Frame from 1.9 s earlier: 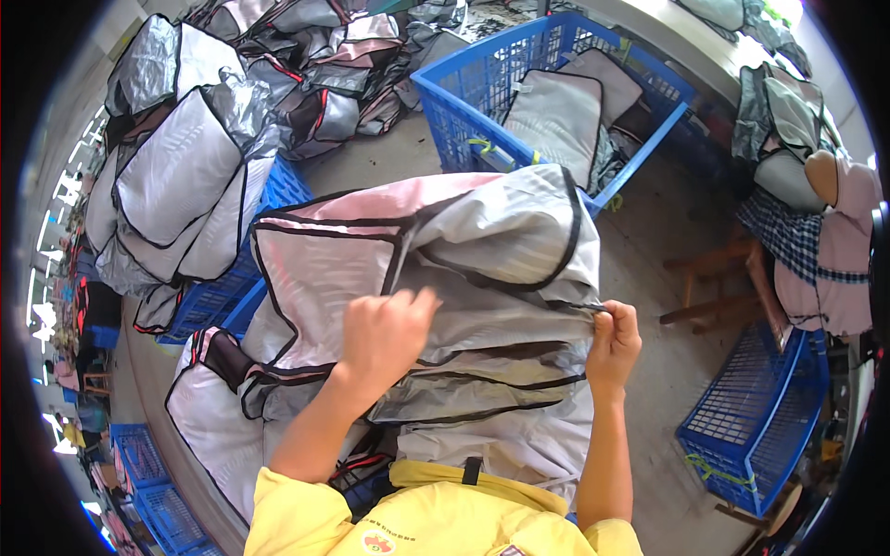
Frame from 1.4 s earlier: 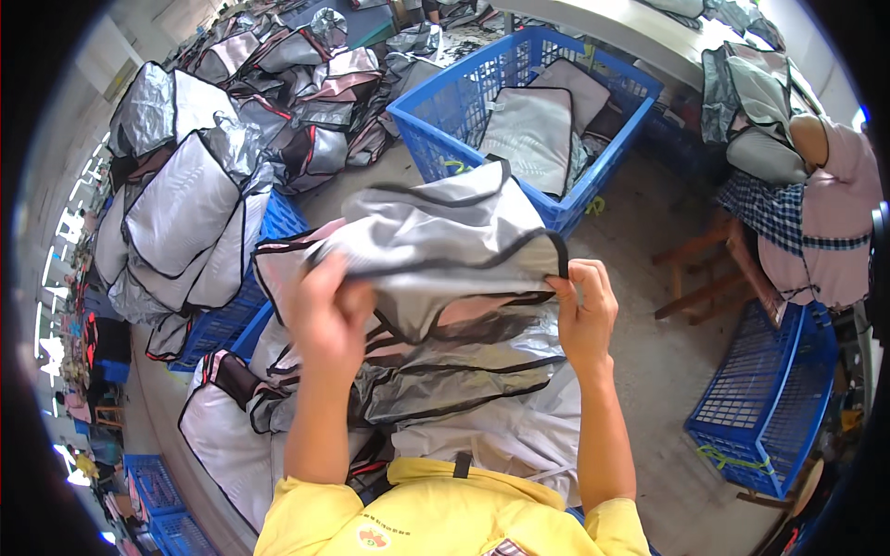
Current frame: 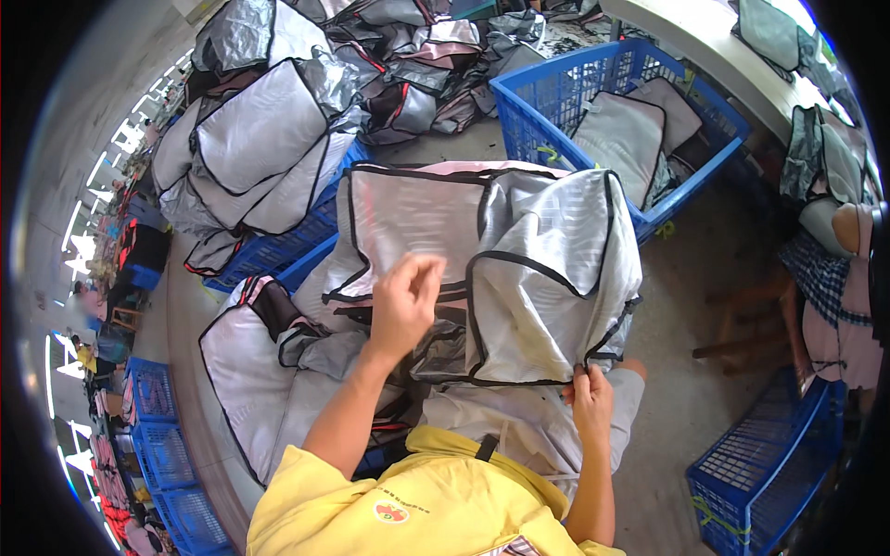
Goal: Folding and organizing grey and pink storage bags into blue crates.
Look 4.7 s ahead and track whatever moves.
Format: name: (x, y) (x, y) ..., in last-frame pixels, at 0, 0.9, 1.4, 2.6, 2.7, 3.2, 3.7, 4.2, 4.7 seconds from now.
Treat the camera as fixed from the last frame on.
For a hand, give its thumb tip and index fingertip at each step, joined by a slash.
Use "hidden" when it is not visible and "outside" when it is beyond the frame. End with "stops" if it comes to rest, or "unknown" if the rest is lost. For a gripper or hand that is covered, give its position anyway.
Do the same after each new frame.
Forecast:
grey and pink storage bag with mesh panel: (487, 271) (494, 256) (472, 258) (500, 260) (496, 266) (503, 286) (522, 283) (509, 285) (521, 291)
left hand: (441, 269)/(439, 268) (468, 386)/(474, 377) (611, 367)/(606, 357) (485, 226)/(476, 230) (471, 224)/(474, 237) (471, 271)/(470, 284) (478, 257)/(476, 264) (538, 301)/(524, 310) (561, 342)/(549, 345)
right hand: (579, 369)/(574, 383) (629, 339)/(643, 328) (638, 251)/(631, 246) (636, 296)/(629, 283) (639, 300)/(633, 286) (639, 324)/(634, 310) (643, 307)/(629, 305) (673, 329)/(660, 326) (685, 238)/(686, 264)

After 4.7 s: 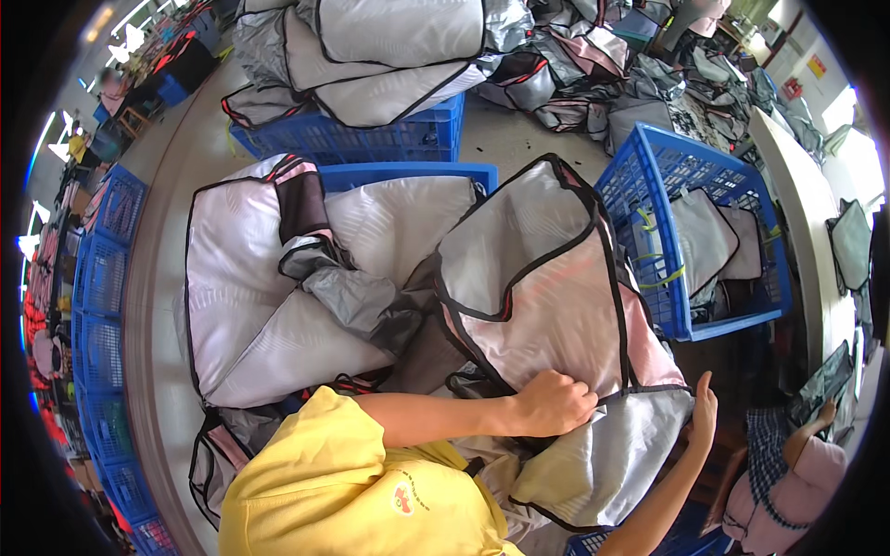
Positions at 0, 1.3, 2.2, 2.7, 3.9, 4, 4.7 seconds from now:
grey and pink storage bag with mesh panel: (563, 334) (604, 320) (631, 353) (612, 334) (636, 379) (635, 377) (599, 346)
left hand: (590, 410)/(578, 406) (486, 354)/(510, 341) (461, 350)/(499, 338) (469, 366)/(499, 352) (596, 289)/(607, 269) (594, 284)/(604, 264) (551, 339)/(569, 329)
right hand: (707, 372)/(691, 390) (632, 460)/(646, 456) (635, 464)/(655, 467) (601, 393)/(607, 382) (675, 482)/(677, 491) (672, 477)/(675, 486) (668, 478)/(703, 472)

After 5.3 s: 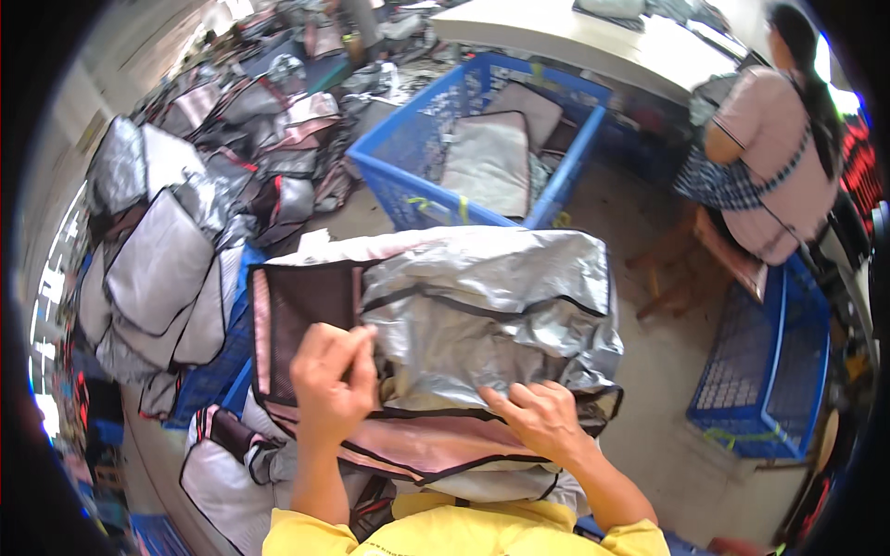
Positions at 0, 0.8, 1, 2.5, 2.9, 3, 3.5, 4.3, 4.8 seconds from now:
grey and pink storage bag with mesh panel: (438, 347) (435, 360) (422, 363) hidden hidden hidden (421, 341) (433, 391) (427, 392)
small black thread snips: hidden hidden hidden hidden hidden hidden (621, 529) (437, 354) (405, 360)
left hand: (370, 353)/(377, 340) (479, 346)/(476, 335) (487, 348)/(480, 336) unknown
right hand: (504, 411)/(485, 391) (500, 427)/(487, 408) (506, 426)/(489, 412) (694, 475)/(697, 472) outside outside (616, 535)/(619, 540) (415, 356)/(423, 335) (408, 369)/(412, 350)

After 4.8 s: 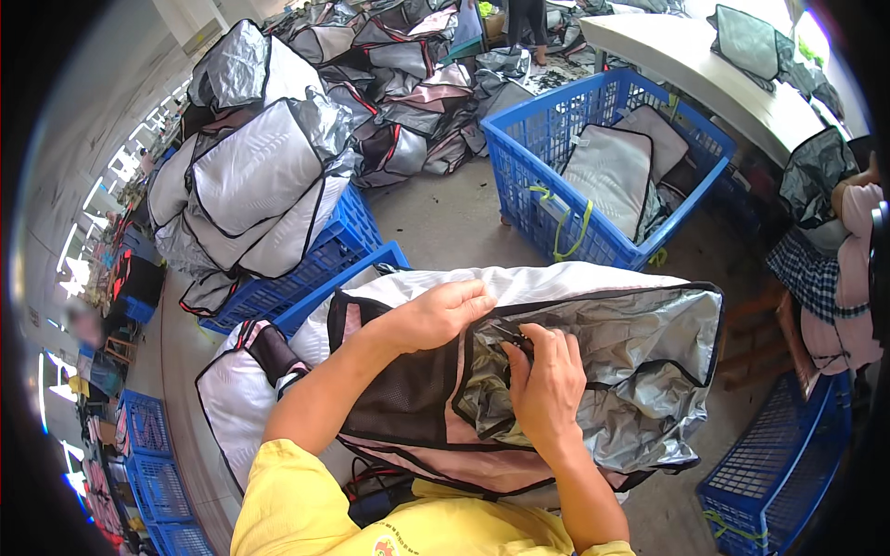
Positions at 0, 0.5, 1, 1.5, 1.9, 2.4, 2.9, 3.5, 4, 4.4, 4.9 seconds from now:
grey and pink storage bag with mesh panel: (521, 375) (528, 378) (526, 378) (527, 380) (527, 376) (517, 378) (538, 354) stops
small black thread snips: (515, 338) (525, 343) (523, 352) (521, 353) (511, 349) (536, 374) (711, 533) outside hidden hidden hidden
left hand: (494, 301)/(482, 317) (493, 304)/(483, 321) (495, 306)/(487, 322) (494, 307)/(485, 323) (494, 307)/(488, 321) (489, 308)/(482, 323) (429, 272)/(429, 252) (447, 273)/(443, 272) (445, 274)/(438, 262) stops
right hand: (513, 347)/(527, 330) (501, 345)/(516, 330) (510, 354)/(529, 344) (506, 355)/(524, 346) (499, 350)/(515, 342) (521, 374)/(544, 360) (701, 541)/(702, 536) outside outside outside outside

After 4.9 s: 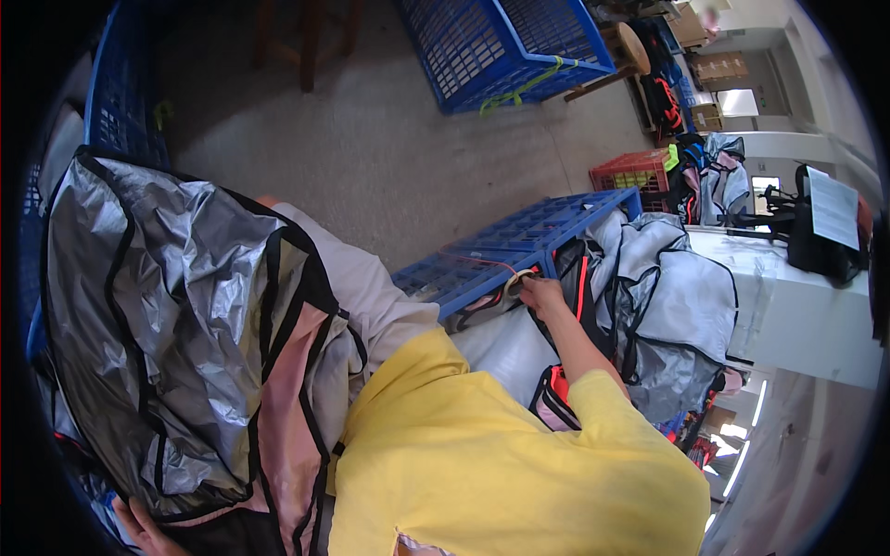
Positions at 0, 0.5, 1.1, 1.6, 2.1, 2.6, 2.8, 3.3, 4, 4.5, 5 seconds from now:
grey and pink storage bag with mesh panel: (188, 354) (193, 357) (186, 364) (162, 420) (150, 411) hidden hidden hidden hidden hidden hidden
left hand: (132, 496)/(128, 491) (132, 497)/(125, 494) (134, 517)/(120, 503) (149, 489)/(145, 492) outside unknown
right hand: (520, 279)/(521, 282) (501, 293)/(509, 294) (503, 251)/(507, 246) (176, 228)/(188, 152) (218, 258)/(214, 206) unknown

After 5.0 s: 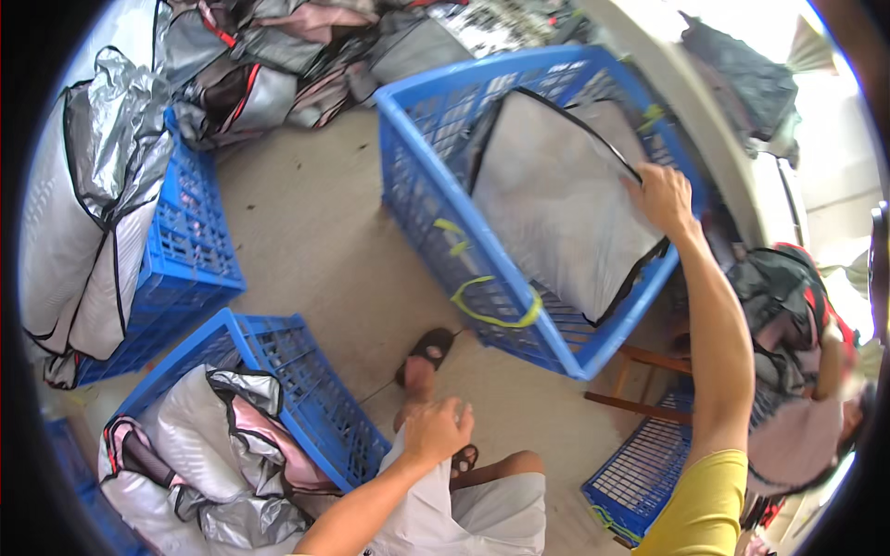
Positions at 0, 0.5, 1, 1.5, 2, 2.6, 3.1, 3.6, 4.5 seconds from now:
light grey storage bag with black trim: (563, 202) (585, 466) (385, 473) (398, 454) (369, 448) (400, 453) outside (382, 511) (367, 512)
left hand: (472, 410)/(460, 409) (357, 483)/(355, 456) outside (313, 549)/(295, 552) (248, 515)/(242, 506) (301, 509)/(288, 513) unknown

